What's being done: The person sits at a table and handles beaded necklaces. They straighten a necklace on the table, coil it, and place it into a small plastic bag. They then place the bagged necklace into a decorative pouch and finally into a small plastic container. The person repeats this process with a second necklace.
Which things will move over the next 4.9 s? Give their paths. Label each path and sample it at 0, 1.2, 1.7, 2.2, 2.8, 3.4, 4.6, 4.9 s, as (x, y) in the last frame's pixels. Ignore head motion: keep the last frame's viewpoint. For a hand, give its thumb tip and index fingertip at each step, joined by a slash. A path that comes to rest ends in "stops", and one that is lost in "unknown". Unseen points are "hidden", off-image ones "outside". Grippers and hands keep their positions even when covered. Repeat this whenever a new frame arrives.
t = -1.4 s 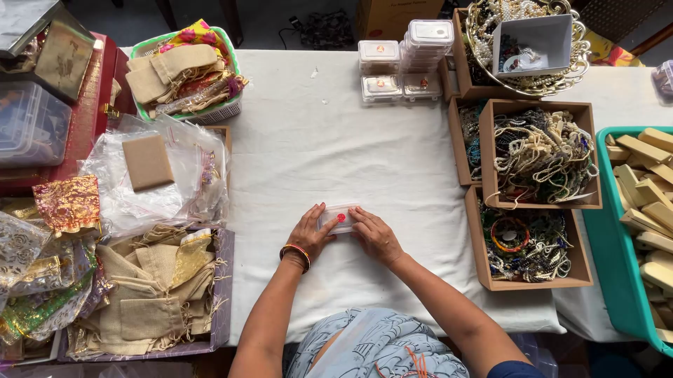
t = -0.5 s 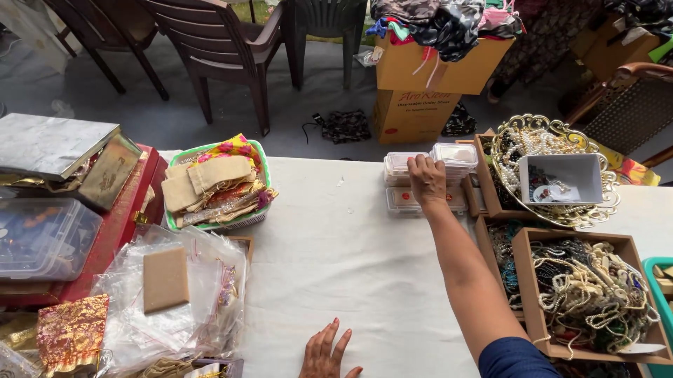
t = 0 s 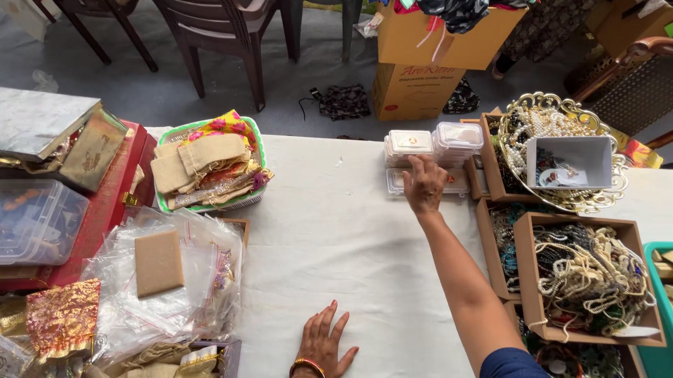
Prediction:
black and cream twisted bead necklace: hidden (589, 359) (605, 367) outside (398, 367) (401, 276) (381, 311) (389, 311)
left hand: (355, 350)/(345, 313) (344, 316)/(341, 298) (345, 328)/(344, 302) (347, 333)/(346, 305) (297, 300)/(295, 282) (316, 287)/(308, 271) (281, 286)/(282, 282) (323, 300)/(305, 274)
right hand: (404, 173)/(410, 158) (603, 367)/(601, 357) (625, 362)/(631, 365) outside (479, 335)/(496, 300) (481, 297)/(485, 288) (463, 283)/(467, 284) (331, 307)/(334, 277)

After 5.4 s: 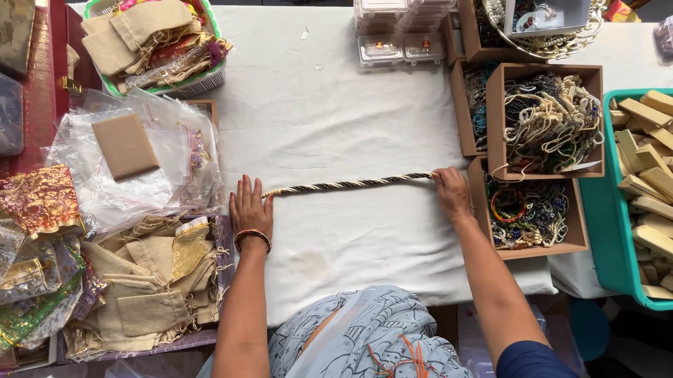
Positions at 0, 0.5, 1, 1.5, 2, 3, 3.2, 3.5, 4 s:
black and cream twisted bead necklace: (352, 184) (357, 182) (352, 178) (361, 154) (357, 166) (372, 170) (342, 197) (336, 204) (351, 190)
left hand: (274, 198)/(253, 178) (295, 196)/(279, 167) (271, 180)/(264, 181) (303, 187)/(282, 157) (279, 180)/(274, 173) (312, 153)/(327, 158) (311, 162)/(316, 156) (328, 169)/(330, 167) (334, 171)/(347, 185)
right hand: (435, 173)/(437, 171) (301, 202)/(304, 172) (423, 167)/(420, 166) (315, 184)/(321, 151) (431, 157)/(432, 153) (324, 184)/(327, 165) (326, 198)/(334, 190) (327, 211)/(334, 206) (350, 175)/(352, 169)

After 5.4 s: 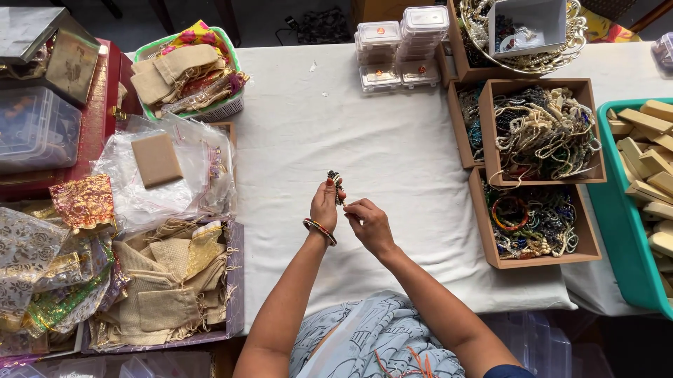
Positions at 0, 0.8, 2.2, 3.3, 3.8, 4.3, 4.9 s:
black and cream twisted bead necklace: (336, 187) (341, 187) (365, 227) (366, 229) (364, 231) (365, 230) (370, 231)
small clear plastic bag: hidden hidden hidden hidden hidden (204, 154) (221, 164)
left hand: (325, 178)/(342, 183) (327, 179)/(345, 185) (228, 185)/(205, 176) (209, 163)/(200, 166) (224, 153)/(217, 153) (212, 160)/(206, 163) (199, 172)/(196, 166)
right hand: (347, 214)/(347, 210) (350, 210)/(350, 206) (370, 214)/(365, 210) (373, 215)/(366, 210) (372, 218)/(365, 213) (372, 217)/(366, 212) (377, 218)/(370, 213)

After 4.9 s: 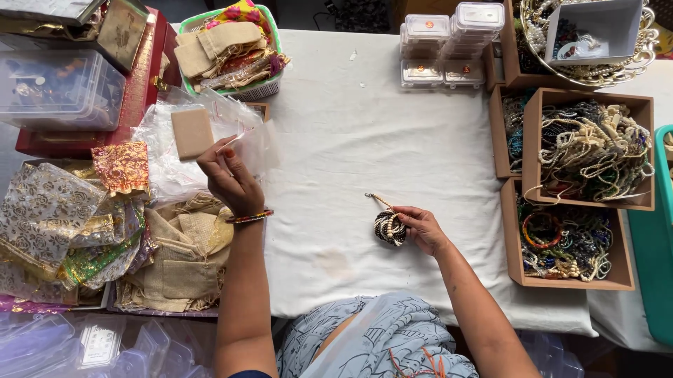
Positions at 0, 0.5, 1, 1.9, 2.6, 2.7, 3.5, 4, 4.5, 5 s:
black and cream twisted bead necklace: (390, 228) (373, 201) (377, 201) (380, 201) (387, 204) (388, 208) (398, 196) (378, 217) (379, 216) (378, 204)
small clear plastic bag: (252, 145) (371, 175) (353, 184) (334, 193) (340, 171) (342, 173) (357, 169) (340, 172) (337, 177) (345, 175)
left hand: (232, 151)/(229, 145) (351, 155)/(340, 158) (339, 170)/(328, 165) (376, 189)/(374, 185) (376, 177)/(363, 161) (384, 177)/(369, 157) (367, 193)/(368, 188) (357, 193)/(360, 186) (354, 191)/(353, 190) (358, 202)/(370, 187)
right hand: (400, 215)/(392, 209) (383, 183)/(379, 180) (382, 185)/(378, 180) (381, 185)/(380, 181) (392, 192)/(394, 183) (394, 196)/(394, 186) (404, 183)/(405, 174) (383, 206)/(380, 196) (379, 204)/(376, 194) (383, 191)/(383, 182)

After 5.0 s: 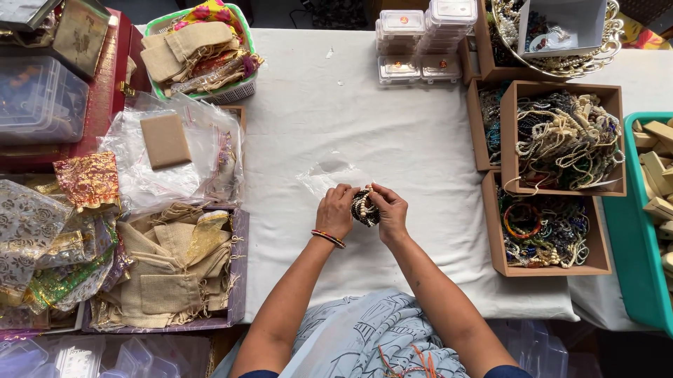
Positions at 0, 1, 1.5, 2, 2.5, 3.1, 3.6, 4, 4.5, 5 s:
black and cream twisted bead necklace: (365, 207) (355, 199) (342, 188) (328, 169) (325, 205) (328, 208) (330, 213) (328, 215) (327, 213) (342, 203)
small clear plastic bag: (331, 178) (330, 183) (328, 185) (324, 173) (324, 195) (342, 200) (347, 206) (346, 210) (346, 209) (344, 196)
left hand: (345, 206)/(357, 190) (350, 216)/(357, 190) (347, 213)/(354, 192) (339, 207)/(351, 190) (311, 200)/(306, 190) (332, 216)/(325, 187) (341, 222)/(340, 191) (341, 226)/(340, 192) (341, 220)/(338, 193) (336, 198)/(333, 184)
right hand: (370, 194)/(369, 185) (355, 219)/(356, 200) (352, 230)/(348, 209) (335, 212)/(326, 188) (345, 189)/(335, 190) (353, 212)/(344, 192) (362, 229)/(344, 202) (356, 238)/(341, 204) (362, 213)/(342, 201) (372, 191)/(376, 170)

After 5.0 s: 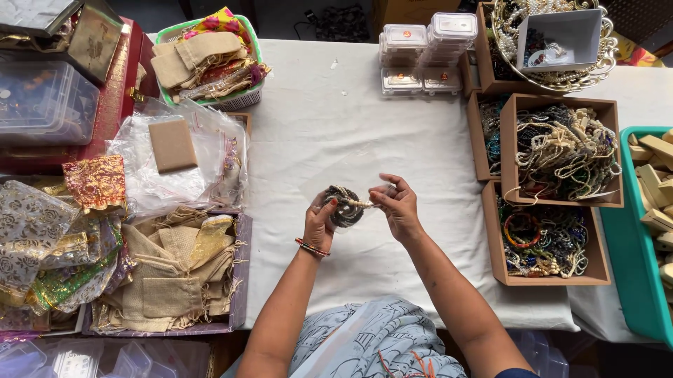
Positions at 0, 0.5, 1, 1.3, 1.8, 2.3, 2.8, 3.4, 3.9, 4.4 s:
black and cream twisted bead necklace: (343, 206) (356, 202) (351, 214) (350, 209) (352, 205) (357, 203) (363, 198) (362, 197) (363, 217) (365, 210)
small clear plastic bag: (345, 200) (361, 202) (362, 206) (362, 207) (359, 191) (353, 198) (359, 187) (356, 193) (356, 216) (360, 209)
left hand: (337, 201)/(335, 188) (341, 195)/(340, 184) (343, 202)/(348, 192) (340, 201)/(344, 192) (346, 203)/(332, 181) (352, 194)/(346, 179) (346, 186)/(342, 172) (343, 191)/(330, 173) (338, 217)/(338, 213) (367, 230)/(375, 218)
right hand: (372, 195)/(377, 174) (376, 193)/(378, 188) (383, 198)/(381, 191) (388, 188)/(388, 185) (388, 182)/(378, 171) (374, 192)/(369, 180) (369, 202)/(362, 185) (378, 199)/(378, 194) (384, 227)/(372, 219) (376, 202)/(375, 195)

